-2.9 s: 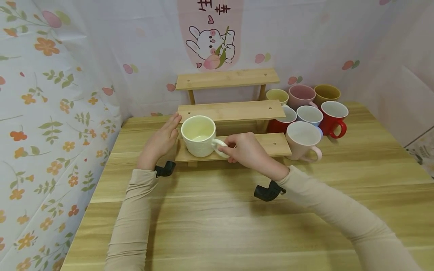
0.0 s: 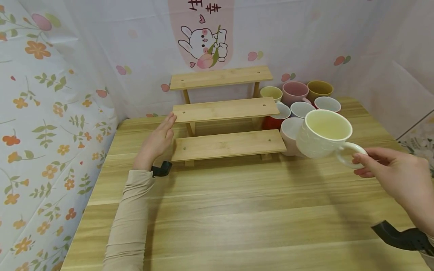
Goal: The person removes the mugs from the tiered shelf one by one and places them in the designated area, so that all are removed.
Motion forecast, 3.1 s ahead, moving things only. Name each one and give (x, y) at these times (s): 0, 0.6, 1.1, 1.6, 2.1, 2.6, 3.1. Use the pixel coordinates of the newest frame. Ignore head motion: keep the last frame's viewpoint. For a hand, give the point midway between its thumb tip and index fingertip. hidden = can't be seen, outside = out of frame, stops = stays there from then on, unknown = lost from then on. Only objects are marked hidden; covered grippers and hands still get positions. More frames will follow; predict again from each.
cream textured mug: (323, 135) (351, 135) (338, 140) (334, 141) (332, 137) (326, 133) (325, 133)
right hand: (358, 153) (385, 154) (363, 157) (357, 158) (353, 154) (343, 150) (343, 151)

